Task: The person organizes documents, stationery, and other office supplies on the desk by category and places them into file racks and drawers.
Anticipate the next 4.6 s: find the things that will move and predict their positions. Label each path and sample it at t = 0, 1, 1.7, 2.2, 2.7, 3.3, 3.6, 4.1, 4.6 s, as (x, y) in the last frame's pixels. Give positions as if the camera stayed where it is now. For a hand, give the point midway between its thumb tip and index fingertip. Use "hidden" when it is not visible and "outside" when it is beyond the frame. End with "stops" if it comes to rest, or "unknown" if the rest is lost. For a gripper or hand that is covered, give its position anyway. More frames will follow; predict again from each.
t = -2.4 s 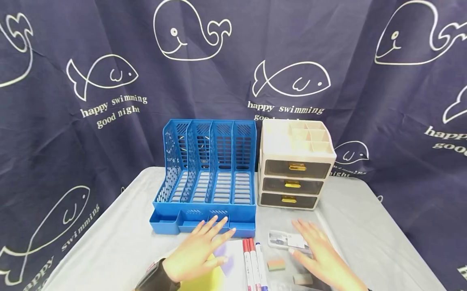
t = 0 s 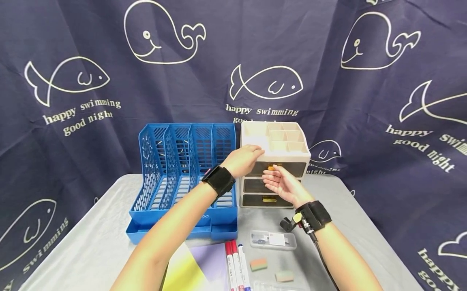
smoky translucent drawer with gold handle: (277, 168) (276, 170) (278, 178) (279, 182) stops
right hand: (268, 169) (268, 171) (271, 181) (274, 190) (272, 194) (259, 211) (259, 217) (263, 231) (268, 233)

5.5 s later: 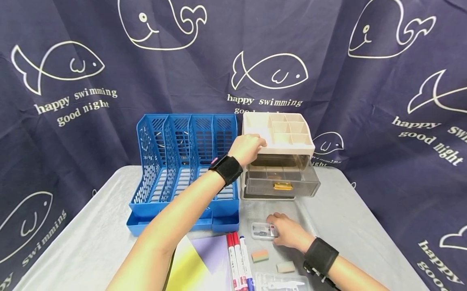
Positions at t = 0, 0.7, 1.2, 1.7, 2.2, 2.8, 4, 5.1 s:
clear case with dark compass and label: (274, 231) (274, 231) (272, 232) (272, 229) (276, 219) (278, 205) (289, 167) (278, 171)
right hand: (271, 235) (271, 234) (270, 234) (272, 232) (277, 222) (278, 208) (291, 170) (278, 172)

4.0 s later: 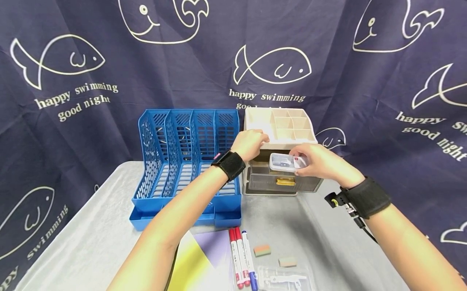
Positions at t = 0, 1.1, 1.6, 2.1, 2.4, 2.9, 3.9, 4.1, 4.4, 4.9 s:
clear case with dark compass and label: (292, 163) (280, 167) stops
right hand: (294, 166) (280, 168) (279, 171) (279, 172) (278, 172) (280, 169) (286, 164) (283, 170) (281, 178) (278, 194)

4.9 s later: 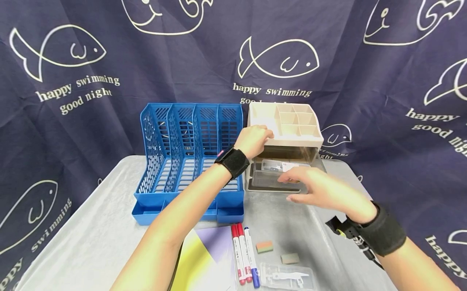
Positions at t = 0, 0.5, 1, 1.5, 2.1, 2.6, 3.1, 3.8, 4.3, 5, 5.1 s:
clear case with white compass: (287, 277) (287, 277) (287, 277) (287, 277) (287, 277) (287, 277) (287, 276) (286, 276) (286, 276) (287, 259) (289, 257)
right hand: (282, 192) (279, 216) (277, 234) (272, 247) (272, 263) (274, 272) (273, 279) (272, 281) (272, 280) (277, 263) (279, 260)

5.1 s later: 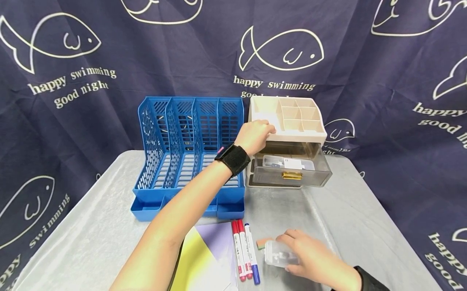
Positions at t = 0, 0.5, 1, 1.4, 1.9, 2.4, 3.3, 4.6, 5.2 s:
clear case with white compass: (290, 255) (296, 244) (300, 233) (302, 224) (303, 209) (301, 195) (303, 172) (294, 155) (290, 159)
right hand: (280, 259) (287, 248) (292, 237) (294, 226) (295, 213) (292, 197) (296, 172) (287, 155) (284, 159)

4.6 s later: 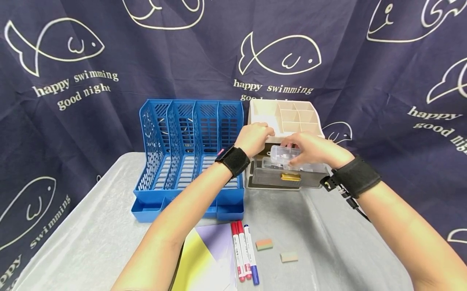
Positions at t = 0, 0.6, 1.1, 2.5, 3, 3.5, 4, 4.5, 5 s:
right hand: (286, 157) (283, 160) (282, 162) (288, 157) (290, 162) (289, 173) (284, 190) (280, 190) (282, 182)

